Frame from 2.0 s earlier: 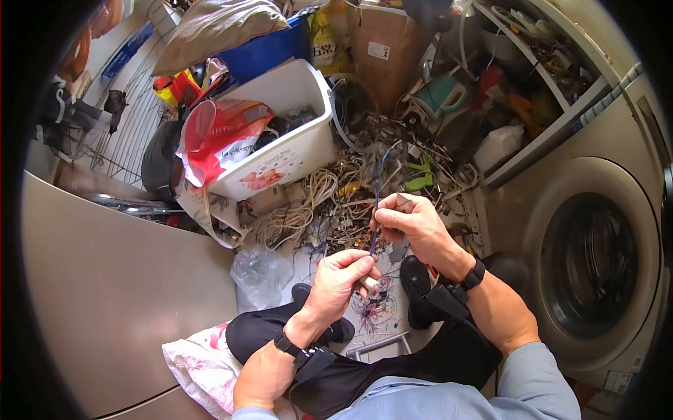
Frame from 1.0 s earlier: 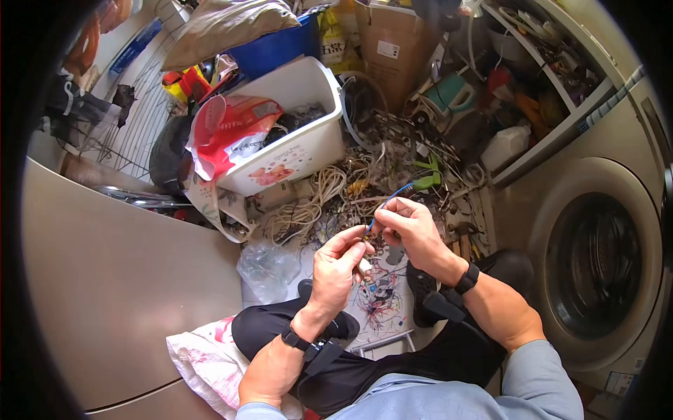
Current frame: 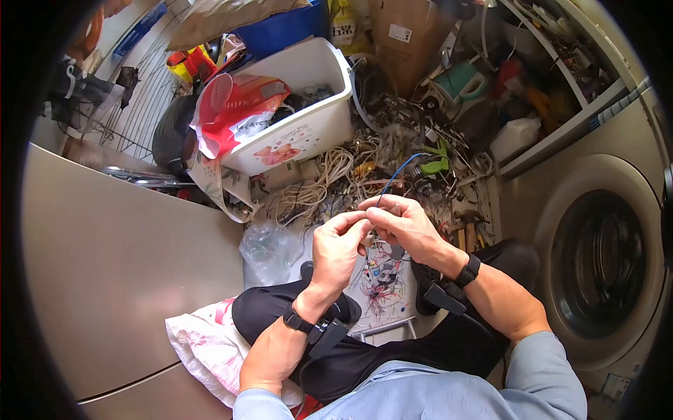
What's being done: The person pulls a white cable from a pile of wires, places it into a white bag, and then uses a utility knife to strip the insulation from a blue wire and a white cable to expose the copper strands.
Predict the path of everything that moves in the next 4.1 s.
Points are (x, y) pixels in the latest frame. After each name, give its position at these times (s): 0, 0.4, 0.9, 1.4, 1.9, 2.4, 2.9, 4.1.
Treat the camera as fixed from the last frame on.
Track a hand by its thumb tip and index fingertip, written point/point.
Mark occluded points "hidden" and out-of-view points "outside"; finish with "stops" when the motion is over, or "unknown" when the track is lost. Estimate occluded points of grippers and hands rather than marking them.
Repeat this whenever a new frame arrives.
blue insulated wire: (383, 193) (392, 204) (430, 191) (469, 177) (455, 190) (408, 201) (431, 181) (461, 280)
metal utility knife: (397, 249) (412, 209) (494, 138) (573, 109) (624, 106) (449, 181) (431, 237) (484, 247)
left hand: (367, 222)/(371, 214) (382, 236)/(386, 231) (375, 251)/(383, 254) (357, 268)/(364, 263) (291, 271)/(297, 266) (240, 282)/(245, 273) (258, 260)/(260, 243) (437, 310)/(438, 316)
right hand: (371, 211)/(363, 214) (397, 176)/(387, 185) (486, 117)/(473, 120) (588, 71)/(577, 65) unknown

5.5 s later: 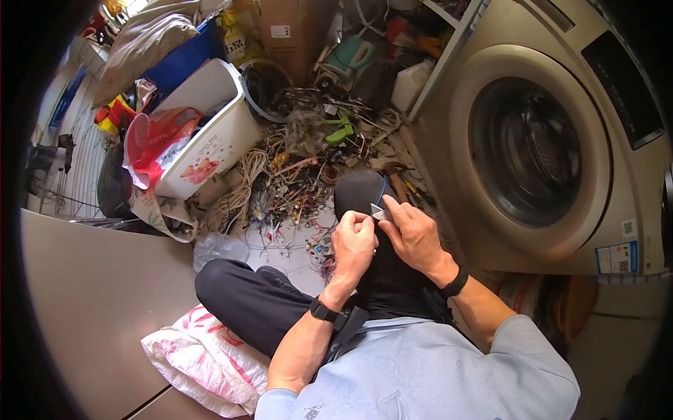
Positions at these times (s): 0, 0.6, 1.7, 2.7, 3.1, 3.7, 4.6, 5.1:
blue insulated wire: (381, 196) (383, 196) (383, 198) (375, 225) (373, 232) (376, 238) (396, 218) (406, 197)
metal utility knife: (382, 213) (379, 213) (380, 212) (381, 214) (383, 214) (392, 212) (408, 205) (407, 204)
left hand: (370, 217)/(370, 223) (370, 217)/(370, 222) (370, 226)/(368, 231) (363, 252)/(364, 257) (357, 269)/(356, 273) (350, 283)/(350, 285) (375, 256)/(370, 249) (393, 222)/(391, 223)
right hand: (384, 223)/(384, 203) (384, 223)/(383, 206) (385, 221)/(384, 205) (386, 224)/(385, 206) (390, 224)/(386, 207) (398, 221)/(398, 204) (412, 216)/(414, 200) (410, 215)/(411, 198)

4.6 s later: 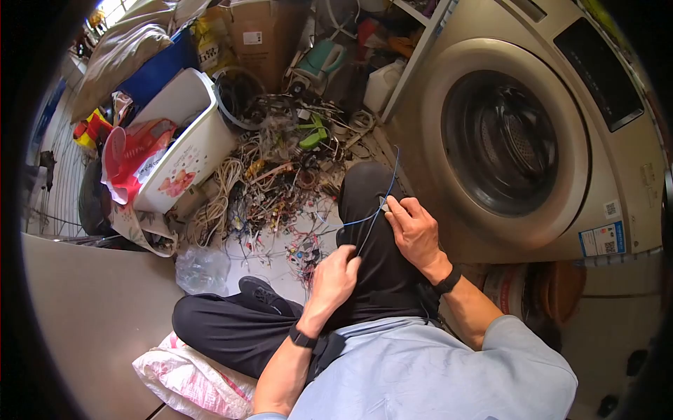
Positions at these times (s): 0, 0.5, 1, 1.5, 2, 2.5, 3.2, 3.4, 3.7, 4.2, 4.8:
blue insulated wire: (374, 218) (383, 196) (375, 215) (373, 220) (373, 218) (377, 207) (379, 205) (379, 207) (374, 215) (371, 230) (366, 238)
metal utility knife: (385, 205) (384, 204) (383, 205) (385, 208) (383, 207) (384, 206) (383, 208) (384, 208) (383, 212) (386, 212) (382, 220)
left hand: (355, 258)/(350, 251) (371, 223)/(370, 224) (360, 245)/(360, 248) (350, 268)/(349, 270) (364, 249)/(361, 246) (373, 227)/(356, 202) (372, 220)/(370, 224) (373, 224)/(370, 228) (370, 236)/(367, 239) (358, 259)/(356, 262) (348, 273)/(349, 277)

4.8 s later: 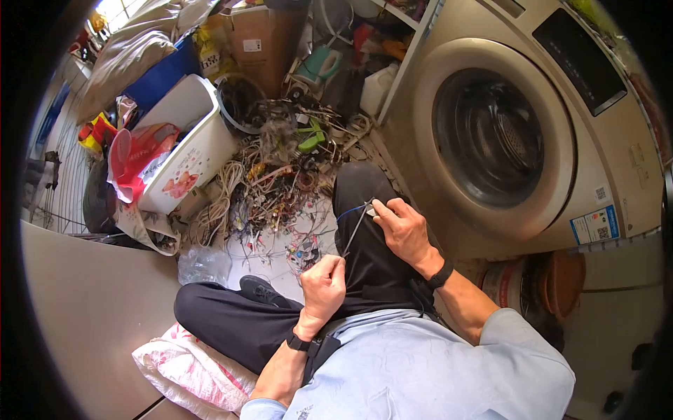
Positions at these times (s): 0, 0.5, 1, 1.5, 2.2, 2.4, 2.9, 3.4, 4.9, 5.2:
blue insulated wire: (356, 228) (352, 230) (333, 247) (288, 212) (369, 198) (356, 187) (305, 188) (273, 194) (301, 195) (292, 198)
metal utility knife: (372, 211) (372, 213) (376, 211) (375, 213) (382, 215) (393, 218) (335, 225) (333, 238) (317, 200) (321, 204)
left hand: (340, 262)/(341, 266) (332, 265)/(333, 269) (312, 275)/(314, 279) (285, 242)/(291, 245) (359, 204)/(358, 200) (349, 204)/(352, 205) (303, 211)/(310, 212) (273, 212)/(279, 211) (301, 217)/(308, 217) (294, 217)/(301, 215)
right hand: (378, 219)/(376, 203) (378, 223)/(375, 206) (384, 217)/(379, 203) (382, 220)/(378, 205) (386, 220)/(383, 203) (385, 222)/(383, 208) (322, 234)/(323, 235) (322, 248)/(325, 249) (302, 209)/(300, 212) (304, 205)/(300, 208)

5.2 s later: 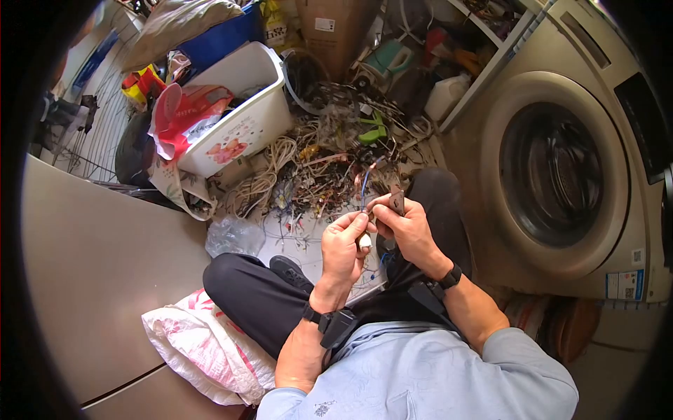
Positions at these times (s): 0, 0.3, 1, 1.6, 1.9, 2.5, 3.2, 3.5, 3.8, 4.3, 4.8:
blue insulated wire: (364, 194) (356, 190) (381, 189) (362, 206) (372, 199) (379, 217) (367, 207) (371, 219) (375, 225) (374, 212) (372, 216)
metal utility knife: (395, 208) (399, 208) (391, 206) (403, 214) (423, 211) (437, 212) (397, 218) (392, 222) (391, 227) (403, 206) (394, 211)
left hand: (361, 214)/(369, 213) (354, 212)/(362, 212) (367, 216)/(376, 218) (314, 205)/(325, 205) (291, 201)/(300, 203) (237, 201)/(245, 203) (345, 204)/(355, 198) (354, 209)/(363, 207) (355, 207)/(362, 207) (369, 213)/(373, 219) (350, 204)/(356, 202)
right hand: (378, 205)/(371, 207) (378, 210)/(373, 209) (375, 209)/(377, 212) (387, 209)/(381, 218) (412, 200)/(407, 208) (428, 199)/(424, 209) (382, 212)/(377, 224) (379, 217)/(375, 228) (380, 221)/(377, 231) (380, 210)/(378, 212) (374, 219)/(378, 222)

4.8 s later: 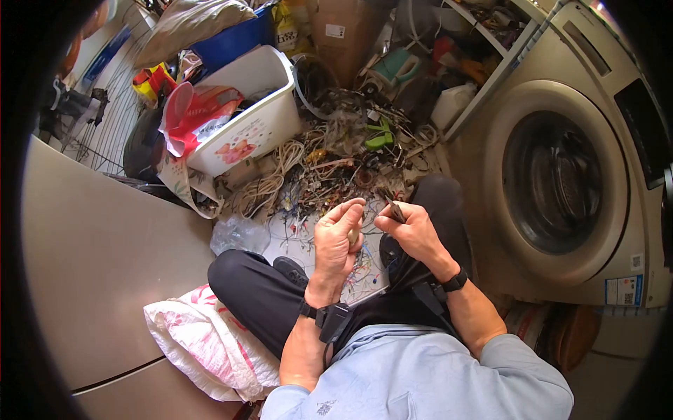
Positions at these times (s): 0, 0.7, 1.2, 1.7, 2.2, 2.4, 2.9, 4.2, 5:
blue insulated wire: (376, 217) (389, 259) (374, 218) (386, 215) (383, 212) (376, 217) (380, 222) (378, 212) (393, 214)
metal utility knife: (397, 213) (393, 228) (409, 216) (419, 205) (419, 203) (413, 197) (402, 205) (412, 211) (425, 209)
left hand: (355, 205)/(362, 204) (371, 215)/(372, 219) (352, 209)/(356, 218) (371, 212)/(376, 223) (366, 209)/(370, 216) (364, 209)/(367, 218) (377, 217)/(386, 224) (346, 205)/(354, 205) (325, 203)/(333, 214)
right hand: (378, 221)/(382, 224) (377, 229)/(379, 223) (386, 218)/(386, 220) (404, 191)/(397, 196) (401, 191)/(399, 197) (394, 193)/(393, 201) (381, 207)/(382, 213) (393, 218)/(392, 222) (407, 218)/(407, 221)

